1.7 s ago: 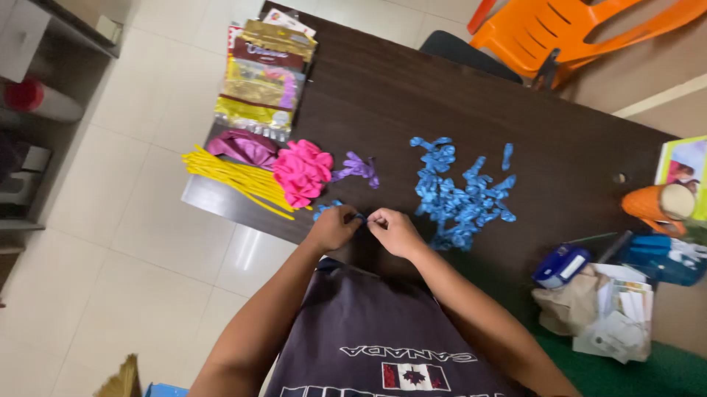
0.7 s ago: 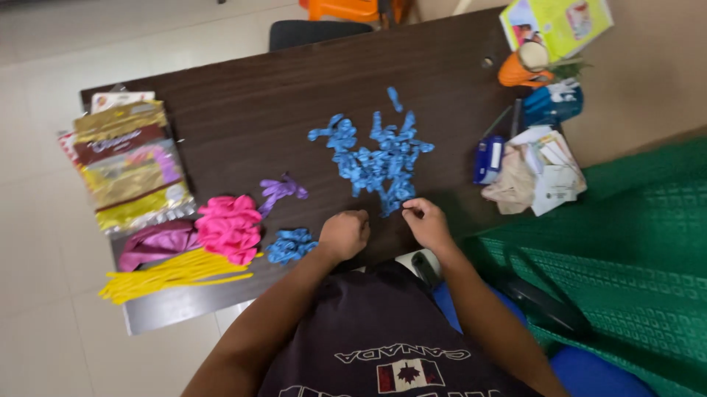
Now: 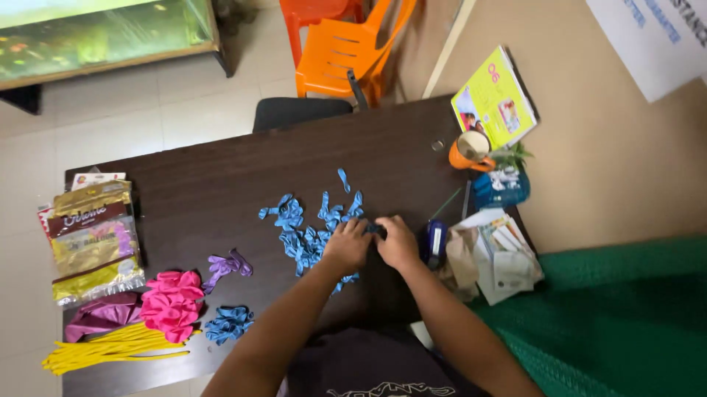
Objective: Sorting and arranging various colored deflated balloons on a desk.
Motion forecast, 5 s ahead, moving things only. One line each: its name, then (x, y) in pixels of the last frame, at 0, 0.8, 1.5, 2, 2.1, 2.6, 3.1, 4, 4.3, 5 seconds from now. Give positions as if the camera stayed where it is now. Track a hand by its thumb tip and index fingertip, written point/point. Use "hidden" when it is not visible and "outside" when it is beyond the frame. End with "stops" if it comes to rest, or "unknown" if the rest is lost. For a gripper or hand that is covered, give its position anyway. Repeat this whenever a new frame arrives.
blue deflated balloon: (374, 228) (331, 236) (249, 307) hidden hidden hidden hidden hidden hidden hidden
blue deflated balloon: (266, 212) (266, 212) (266, 212) (266, 212) (266, 212) (268, 202) (239, 263) hidden hidden hidden
blue deflated balloon: hidden hidden hidden hidden hidden hidden hidden hidden (282, 241) (279, 218)
left hand: (365, 247)/(369, 235) (325, 252)/(320, 246) (211, 327)/(214, 321) (255, 258)/(256, 255) (262, 236)/(262, 230) (264, 209)/(264, 203) (231, 270)/(227, 265) (254, 291)/(254, 286) (280, 242)/(278, 237) (275, 220)/(274, 220)
right hand: (376, 235)/(378, 222) (329, 242)/(326, 238) (245, 317)/(241, 308) (277, 247)/(277, 240) (282, 231)/(280, 224) (271, 202)/(267, 189) (241, 267)/(241, 261) (273, 289)/(274, 279) (308, 270)/(309, 259) (284, 222)/(283, 217)

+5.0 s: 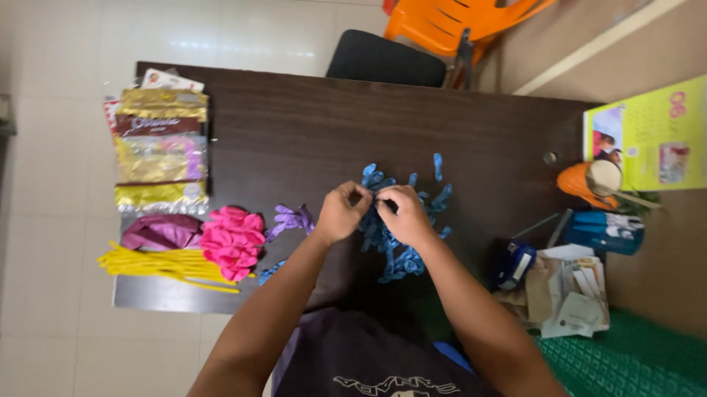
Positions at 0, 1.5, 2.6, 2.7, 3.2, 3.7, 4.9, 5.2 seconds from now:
blue deflated balloon: hidden hidden (329, 230) (310, 249) (288, 283) hidden hidden hidden
blue deflated balloon: hidden hidden (356, 185) (356, 185) (356, 185) (356, 185) (340, 215) (306, 265)
left hand: (369, 198)/(366, 197) (368, 225)/(367, 220) (316, 231)/(316, 228) (296, 250)/(295, 247) (276, 295)/(272, 285) (333, 246)/(334, 240) (327, 223)/(327, 217) (292, 271)/(293, 265)
right hand: (378, 203)/(379, 197) (389, 211)/(390, 206) (337, 230)/(339, 225) (319, 247)/(321, 242) (293, 293)/(298, 282) (369, 231)/(371, 227) (350, 213)/(354, 211) (317, 262)/(320, 259)

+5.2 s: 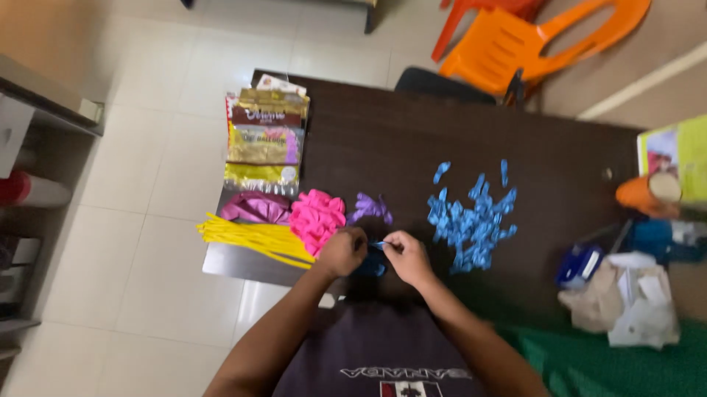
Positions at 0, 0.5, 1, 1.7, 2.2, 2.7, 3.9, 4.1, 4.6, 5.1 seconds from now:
blue deflated balloon: (441, 171) (441, 171) (441, 171) (455, 177) (436, 203) (373, 248) hidden hidden hidden hidden
blue deflated balloon: (504, 172) (504, 172) (504, 172) (504, 172) (504, 172) (504, 172) (504, 172) (500, 178) (419, 210) (347, 251)
left hand: (363, 248)/(364, 243) (366, 259)/(363, 252) (432, 194)/(427, 193) (442, 187)/(438, 175) (429, 206)/(429, 202) (358, 249)/(359, 246) (494, 193)/(492, 179) (492, 183)/(494, 162) (419, 219)/(426, 206) (338, 256)/(337, 251)
right hand: (385, 245)/(387, 243) (384, 258)/(386, 251) (451, 194)/(450, 190) (457, 187)/(459, 169) (433, 210)/(430, 203) (378, 253)/(379, 252) (496, 192)/(502, 175) (506, 186)/(508, 178) (425, 214)/(423, 213) (357, 252)/(356, 245)

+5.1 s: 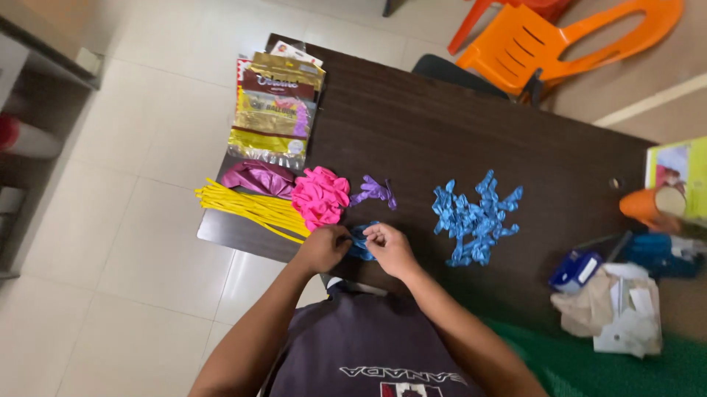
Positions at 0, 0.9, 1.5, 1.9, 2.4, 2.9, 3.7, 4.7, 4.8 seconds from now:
blue deflated balloon: hidden (463, 259) (447, 255) (386, 243) hidden hidden hidden hidden hidden
blue deflated balloon: hidden hidden hidden hidden (464, 250) (464, 250) (441, 244) hidden hidden
left hand: (348, 245)/(347, 239) (461, 269)/(455, 255) (442, 261)/(440, 255) (380, 246)/(379, 240) (369, 244)/(366, 229) (448, 263)/(451, 254) (436, 247)/(433, 240) (395, 246)/(391, 242) (418, 252)/(414, 249)
right hand: (367, 242)/(366, 234) (477, 279)/(477, 274) (450, 260)/(451, 256) (392, 245)/(390, 242) (394, 260)/(394, 252) (467, 255)/(472, 258) (457, 248)/(458, 246) (423, 251)/(426, 245) (445, 257)/(448, 252)

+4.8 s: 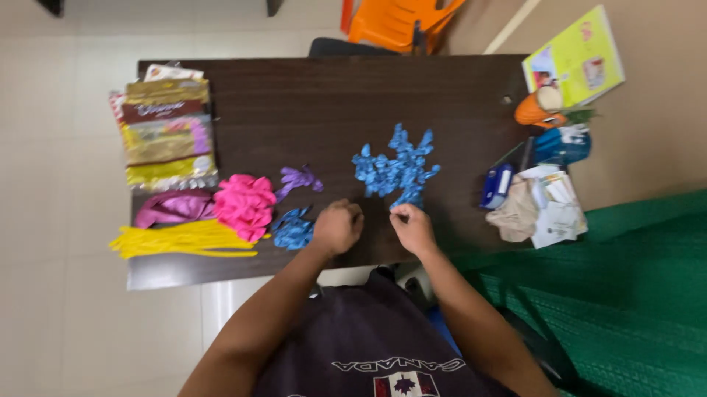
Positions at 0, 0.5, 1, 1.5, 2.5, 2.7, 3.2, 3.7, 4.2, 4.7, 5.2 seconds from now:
blue deflated balloon: hidden (379, 188) (413, 177) (356, 207) hidden hidden hidden hidden hidden hidden hidden
blue deflated balloon: hidden hidden hidden hidden hidden hidden hidden (417, 188) (384, 192) (287, 226) hidden
left hand: (361, 218)/(357, 217) (390, 202)/(388, 196) (415, 180)/(413, 176) (342, 214)/(339, 206) (284, 251)/(289, 234) (291, 253)/(296, 231) (405, 222)/(390, 211) (415, 185)/(411, 191) (384, 185)/(374, 194) (280, 234)/(276, 231) (288, 236)/(283, 237)
right hand: (391, 215)/(393, 210) (439, 196)/(438, 192) (416, 180)/(407, 174) (367, 204)/(368, 204) (302, 254)/(299, 232) (311, 250)/(307, 224) (413, 211)/(413, 206) (428, 185)/(422, 187) (385, 197)/(382, 199) (300, 227)/(298, 225) (325, 221)/(324, 212)

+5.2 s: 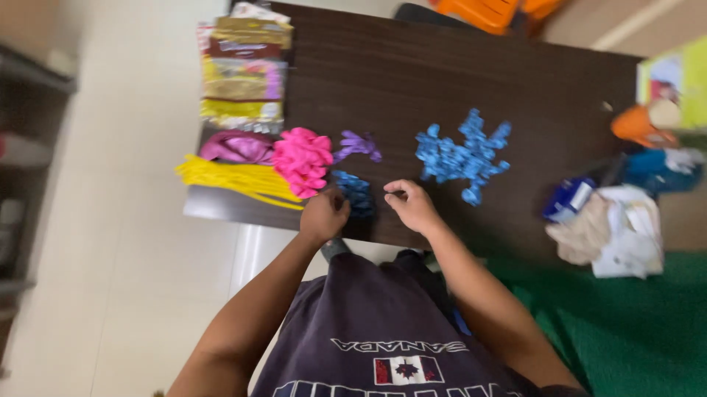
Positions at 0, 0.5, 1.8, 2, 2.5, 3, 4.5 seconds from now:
blue deflated balloon: hidden hidden (491, 188) (443, 191) (344, 202) hidden hidden
left hand: (348, 204)/(342, 203) (462, 225)/(457, 224) (481, 189)/(481, 188) (429, 191)/(428, 189) (330, 206)/(330, 201) (328, 226)/(319, 198) (502, 151)/(499, 139)
right hand: (387, 197)/(387, 188) (477, 231)/(477, 226) (492, 196)/(490, 199) (456, 196)/(448, 200) (355, 203)/(354, 197) (349, 218)/(339, 197) (509, 135)/(510, 136)

